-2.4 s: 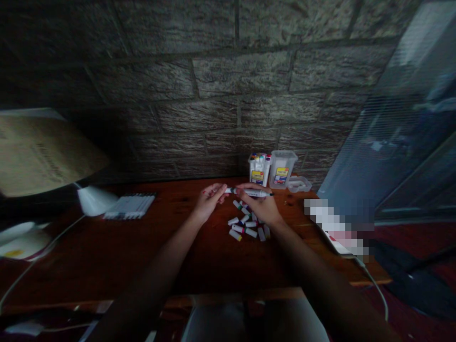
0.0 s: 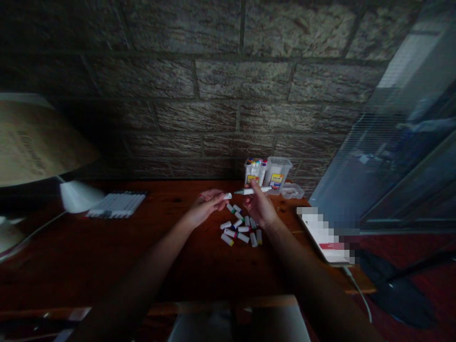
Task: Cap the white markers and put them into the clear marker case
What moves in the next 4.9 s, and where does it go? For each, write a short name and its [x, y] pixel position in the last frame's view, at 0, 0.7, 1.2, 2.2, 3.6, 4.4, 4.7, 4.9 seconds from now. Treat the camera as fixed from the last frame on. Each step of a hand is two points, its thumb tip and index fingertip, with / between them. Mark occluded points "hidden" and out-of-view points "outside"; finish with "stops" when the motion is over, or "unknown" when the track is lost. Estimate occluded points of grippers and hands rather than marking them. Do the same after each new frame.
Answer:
white marker: [255, 190] [254, 193] [253, 195] [252, 202] [236, 198] [217, 193] stops
left hand: [225, 195]/[226, 195] [223, 201]/[224, 196] [221, 203]/[223, 198] [221, 193]/[222, 192] [225, 192]/[226, 203] [218, 183]/[219, 188] stops
right hand: [249, 181]/[248, 184] [247, 195]/[247, 185] [246, 197]/[245, 187] [245, 201]/[244, 199] [232, 195]/[227, 205] [234, 203]/[234, 203] [231, 210]/[229, 209] [231, 210]/[229, 208]

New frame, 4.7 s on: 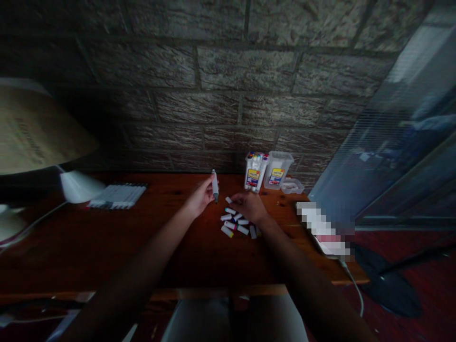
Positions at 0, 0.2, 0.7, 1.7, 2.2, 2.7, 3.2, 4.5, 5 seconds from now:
white marker: [215, 185] [216, 185] [211, 180] [211, 182] [210, 180] [208, 178] [210, 178] [211, 182] [206, 177]
white marker cap with green end: [229, 200] [228, 200] [228, 189] [232, 189] [230, 185] [230, 187] [226, 191] [229, 191] [241, 191]
left hand: [216, 174]/[217, 180] [217, 175]/[217, 181] [208, 174]/[211, 178] [207, 179]/[211, 177] [207, 177]/[210, 174] [204, 175]/[207, 172] [209, 177]/[212, 173] [212, 183]/[212, 180] [209, 172]/[210, 173]
right hand: [231, 203]/[229, 202] [231, 204]/[229, 201] [233, 194]/[233, 187] [231, 193]/[231, 186] [233, 190]/[234, 185] [234, 189]/[234, 184] [229, 193]/[228, 190] [231, 191]/[230, 189] [245, 194]/[242, 190]

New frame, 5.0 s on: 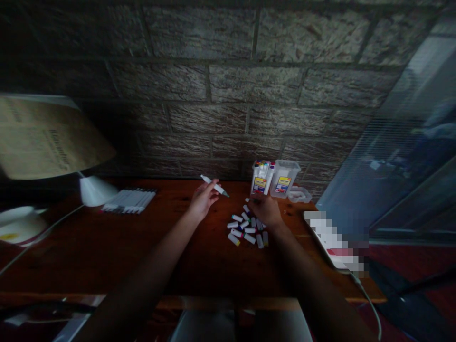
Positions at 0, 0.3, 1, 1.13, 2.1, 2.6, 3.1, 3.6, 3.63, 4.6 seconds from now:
white marker: [214, 185] [219, 189] [214, 189] [215, 188] [220, 190] [215, 187] [217, 187] [220, 188] [220, 187] [228, 193]
white marker cap with green end: [248, 199] [252, 202] [260, 208] stops
white marker cap: hidden hidden hidden hidden [273, 213] [246, 188] [242, 192] [235, 194] [235, 194] hidden
left hand: [217, 180]/[218, 181] [222, 183]/[223, 186] [217, 180]/[218, 186] [218, 180]/[219, 187] [223, 183]/[224, 187] [215, 181]/[217, 182] [215, 186]/[218, 182] [219, 186]/[220, 183] [219, 186]/[220, 183] [235, 196]/[241, 192]
right hand: [251, 202]/[248, 198] [250, 206]/[248, 207] [257, 216]/[255, 214] [268, 221]/[265, 218] [273, 220]/[272, 213] [249, 177]/[246, 189] [248, 191]/[242, 189] [240, 197]/[235, 195] [240, 197]/[235, 195] [237, 199]/[228, 199]

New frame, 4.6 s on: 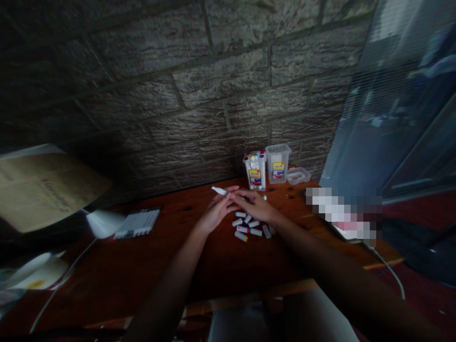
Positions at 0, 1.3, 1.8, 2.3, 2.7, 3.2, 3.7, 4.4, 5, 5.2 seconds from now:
white marker: [224, 193] [210, 194] [224, 191] [230, 194] [231, 194] [235, 193] [239, 189] [238, 193] [247, 197] [250, 195]
white marker cap: hidden [214, 210] hidden hidden hidden hidden [229, 203] [231, 208] [251, 218] [248, 216]
white marker cap: [237, 222] [235, 223] [234, 193] [245, 180] [239, 185] [245, 184] [247, 175] [245, 177] [244, 176] [251, 174]
left hand: [230, 194]/[236, 189] [209, 183]/[212, 188] [228, 194]/[227, 194] [234, 196]/[234, 198] [234, 197]/[235, 198] [237, 199]/[238, 193] [237, 200]/[237, 194] [241, 206]/[238, 191] [227, 196]/[232, 187] [224, 194]/[230, 187]
right hand: [232, 197]/[225, 199] [234, 221]/[233, 220] [236, 198]/[231, 192] [246, 180]/[247, 175] [242, 188]/[239, 181] [239, 192]/[240, 179] [243, 186]/[248, 169] [238, 192]/[245, 168] [245, 189]/[243, 171] [253, 177]/[244, 172]

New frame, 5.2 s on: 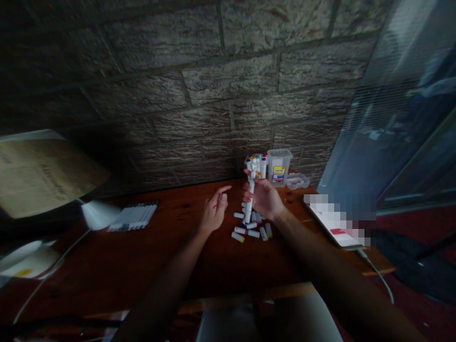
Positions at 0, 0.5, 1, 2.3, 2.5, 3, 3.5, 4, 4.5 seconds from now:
white marker: [250, 198] [258, 201] [260, 200] [242, 189] stops
white marker cap: [247, 218] [252, 222] [252, 219] [227, 197] [228, 196] [226, 196] [225, 196] [225, 197] [227, 199]
white marker cap: [253, 177] [263, 184] [266, 182] [256, 182] [256, 181] [252, 184] [255, 180] stops
left hand: [224, 195]/[230, 188] [227, 196]/[233, 189] [231, 198]/[236, 193] [234, 199]/[233, 193] [235, 199]/[234, 193] [233, 197]/[232, 190] [233, 198]/[232, 192] [234, 199]/[233, 194] [236, 200]/[235, 195]
right hand: [255, 180]/[246, 174] [262, 173]/[254, 183] [266, 173]/[259, 181] [262, 173]/[255, 182] [262, 173]/[255, 181] [255, 177]/[253, 179] [249, 181]/[249, 178] [250, 179]/[251, 180] [251, 179]/[252, 181]

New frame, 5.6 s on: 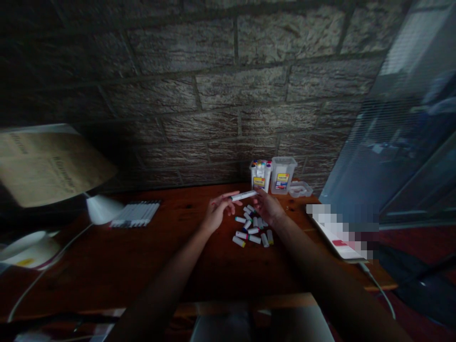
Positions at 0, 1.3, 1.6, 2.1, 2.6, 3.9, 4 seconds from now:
white marker cap: [254, 193] [254, 192] [254, 192] [254, 191] [254, 189] [259, 184] [259, 185]

